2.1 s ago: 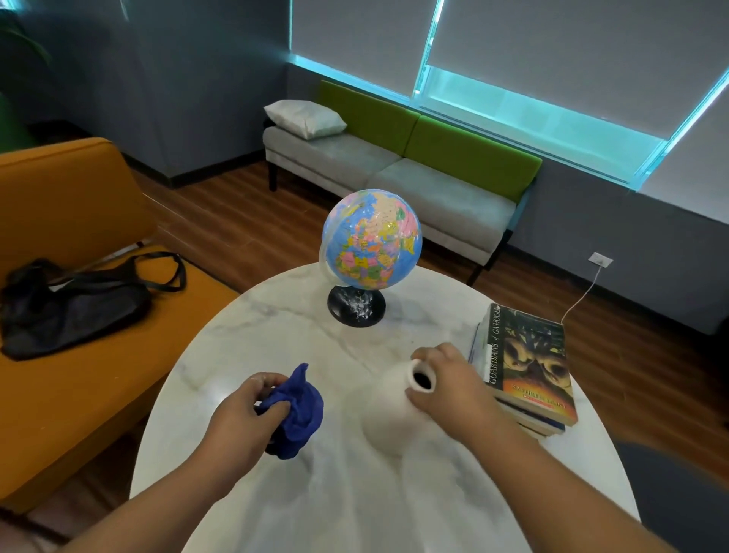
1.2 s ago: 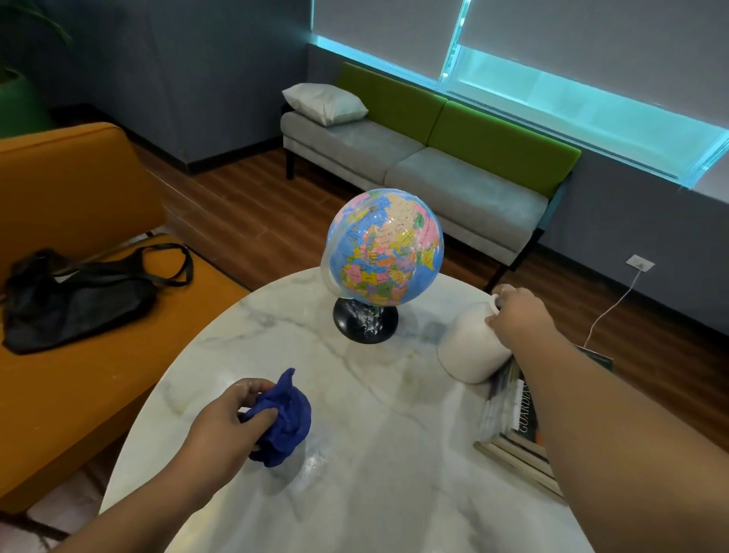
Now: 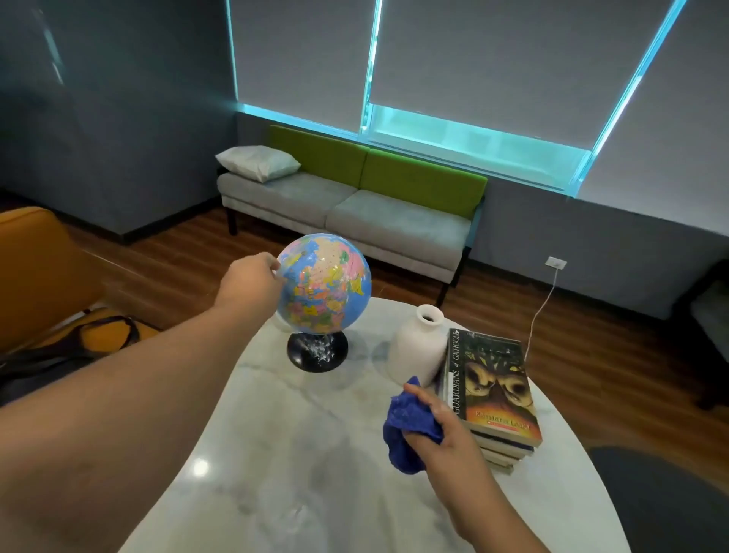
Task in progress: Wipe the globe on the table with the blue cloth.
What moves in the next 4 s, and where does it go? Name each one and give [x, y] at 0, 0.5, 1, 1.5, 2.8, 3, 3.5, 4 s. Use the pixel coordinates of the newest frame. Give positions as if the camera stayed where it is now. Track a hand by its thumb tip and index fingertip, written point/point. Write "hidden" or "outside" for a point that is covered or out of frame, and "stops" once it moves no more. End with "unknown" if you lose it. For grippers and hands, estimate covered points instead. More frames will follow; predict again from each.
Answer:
blue cloth: [410, 426] [425, 449] [434, 440] [377, 411] [320, 415] [324, 424] [318, 417] [273, 431]
desk globe on black stand: [322, 285] [310, 312] [273, 431] [271, 444] [269, 445] [270, 445] [271, 445] [263, 447]
left hand: [277, 276]/[275, 267] [265, 303]/[262, 310] [189, 448]/[196, 448] [223, 419]/[227, 401] [221, 410]/[224, 397] stops
right hand: [403, 429]/[401, 387] [419, 449]/[416, 401] [426, 427]/[441, 383] [379, 399]/[371, 364] [284, 455]/[292, 383] [311, 402]/[307, 385] [303, 396]/[292, 374] [256, 430]/[236, 405]

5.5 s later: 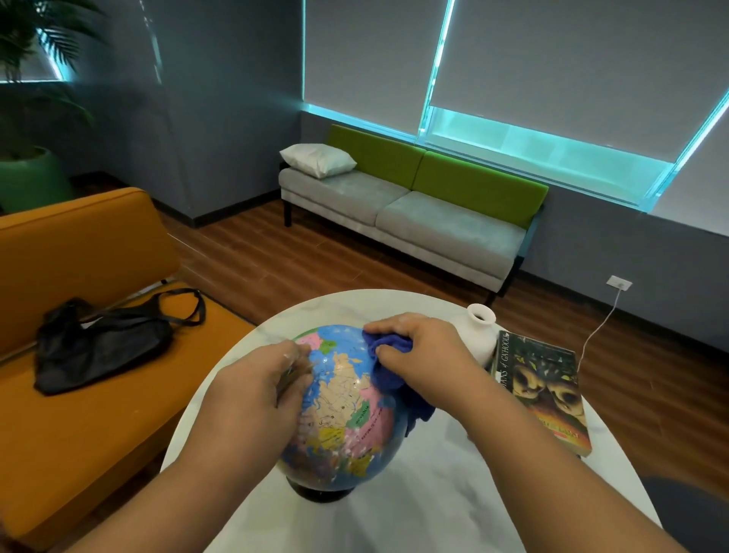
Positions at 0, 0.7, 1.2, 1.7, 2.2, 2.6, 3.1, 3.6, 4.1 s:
blue cloth: [393, 367] [356, 374] [363, 365] [335, 379] [355, 397] [380, 372] [415, 447] [408, 423] [401, 415]
desk globe on black stand: [341, 406] [335, 409] [335, 409] [326, 409] [329, 409] [335, 408] stops
left hand: [307, 375]/[312, 361] [307, 370]/[309, 357] [305, 368]/[308, 360] [300, 372]/[306, 358] [304, 369]/[308, 358] [304, 365]/[308, 360] [302, 363]/[305, 359] [305, 365]/[300, 374] [294, 364]/[297, 363]
right hand: [382, 348]/[361, 328] [345, 366]/[325, 345] [349, 361]/[347, 313] [319, 402]/[290, 371] [347, 399]/[317, 376] [371, 374]/[352, 346] [405, 380]/[397, 384] [402, 394]/[396, 370] [400, 389]/[394, 359]

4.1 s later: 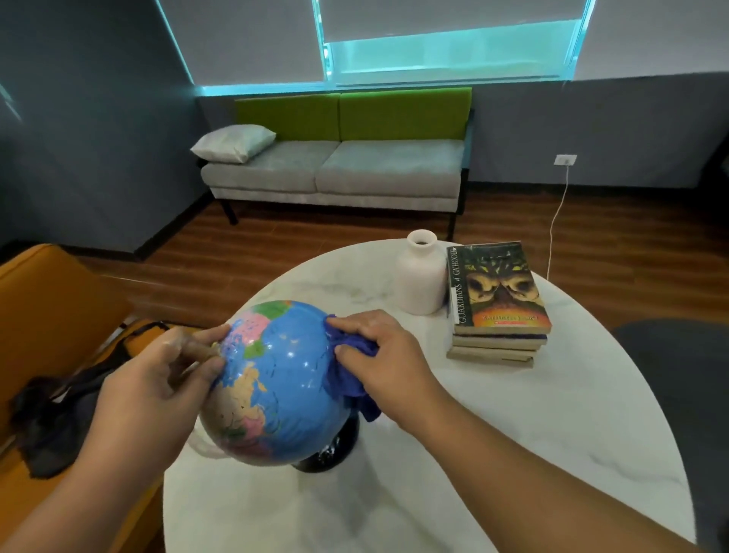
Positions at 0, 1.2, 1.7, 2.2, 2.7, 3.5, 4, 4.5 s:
blue cloth: [351, 367] [292, 368] [264, 383] [278, 358] [324, 388] [300, 380] [370, 369] [401, 445]
left hand: [222, 362]/[221, 361] [244, 367]/[239, 377] [244, 368]/[243, 376] [234, 372]/[239, 373] [233, 372]/[233, 376] [237, 374]/[232, 381] [242, 383]/[243, 387] [241, 379]/[236, 375]
right hand: [342, 344]/[326, 318] [281, 361]/[257, 338] [249, 367]/[224, 340] [253, 426]/[241, 411] [274, 448]/[257, 446] [290, 379]/[269, 353] [346, 325]/[330, 320] [379, 398]/[365, 386]

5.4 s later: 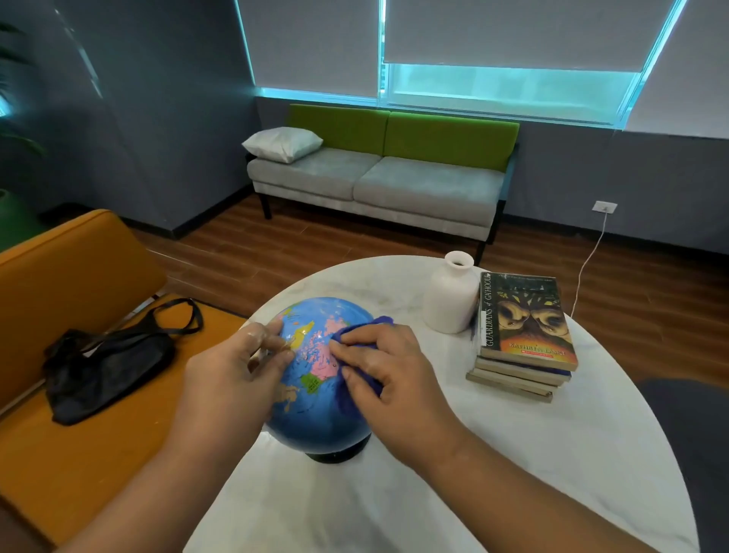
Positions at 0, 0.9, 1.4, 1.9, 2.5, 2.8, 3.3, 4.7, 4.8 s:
blue cloth: [355, 371] [331, 327] [336, 325] [328, 335] [358, 376] [388, 374] [391, 363] [366, 332] [340, 317]
right hand: [345, 364]/[330, 340] [309, 369]/[292, 363] [319, 353]/[299, 340] [313, 384]/[295, 364] [348, 368]/[331, 344] [378, 336]/[364, 318] [381, 316]/[364, 304] [348, 319]/[332, 302] [324, 345]/[302, 334]

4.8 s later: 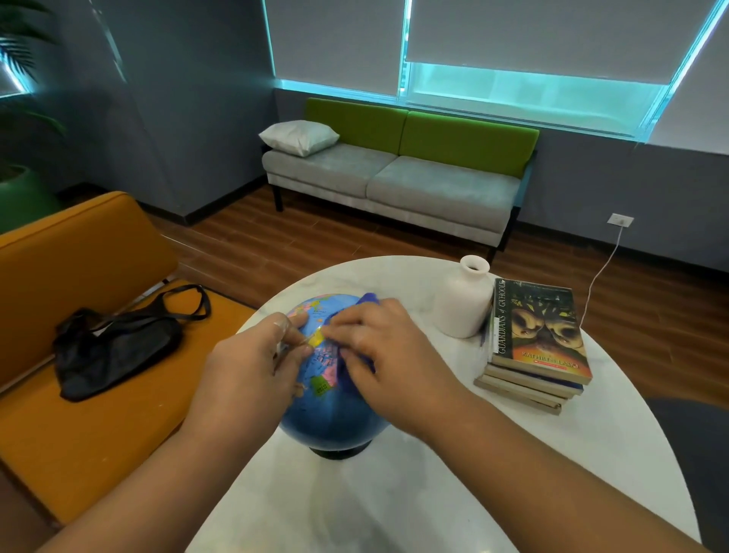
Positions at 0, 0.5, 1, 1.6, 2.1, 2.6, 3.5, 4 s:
blue cloth: [359, 314] [341, 334] [330, 331] [380, 346] [361, 340] [399, 357] [390, 320] [343, 358]
right hand: [342, 342]/[319, 328] [340, 379]/[315, 376] [335, 379]/[311, 375] [369, 340]/[346, 326] [343, 380]/[314, 366] [394, 332]/[377, 314] [383, 310]/[360, 298] [344, 349]/[320, 339]

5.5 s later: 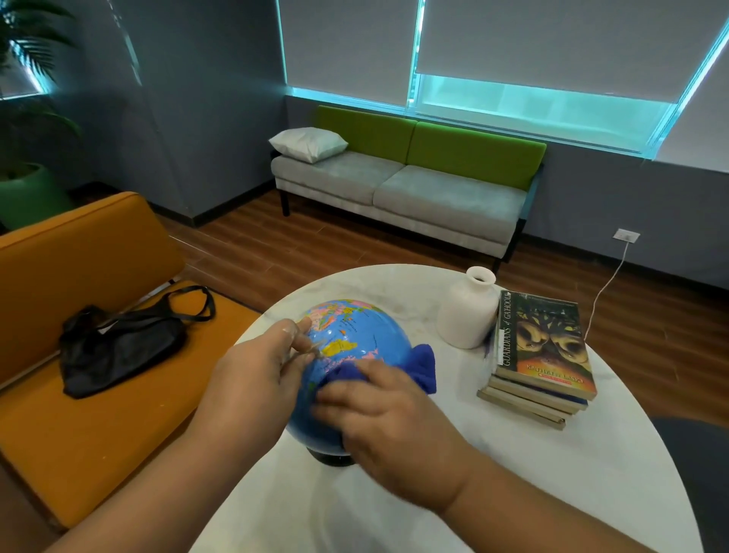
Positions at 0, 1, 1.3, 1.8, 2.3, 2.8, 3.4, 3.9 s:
blue cloth: [382, 368] [399, 342] [357, 335] [359, 332] [410, 355] [419, 398] [419, 414] [419, 388]
left hand: [310, 357]/[308, 358] [317, 363]/[319, 351] [319, 364]/[323, 366] [322, 365]/[327, 368] [317, 368]/[326, 371] [317, 371]/[328, 371] [315, 375]/[322, 348] [313, 370]/[315, 346]
right hand: [341, 407]/[321, 406] [387, 324]/[363, 309] [360, 377]/[329, 371] [359, 376]/[326, 370] [405, 336]/[382, 317] [409, 343]/[397, 335] [418, 370]/[408, 352] [419, 346]/[398, 319]

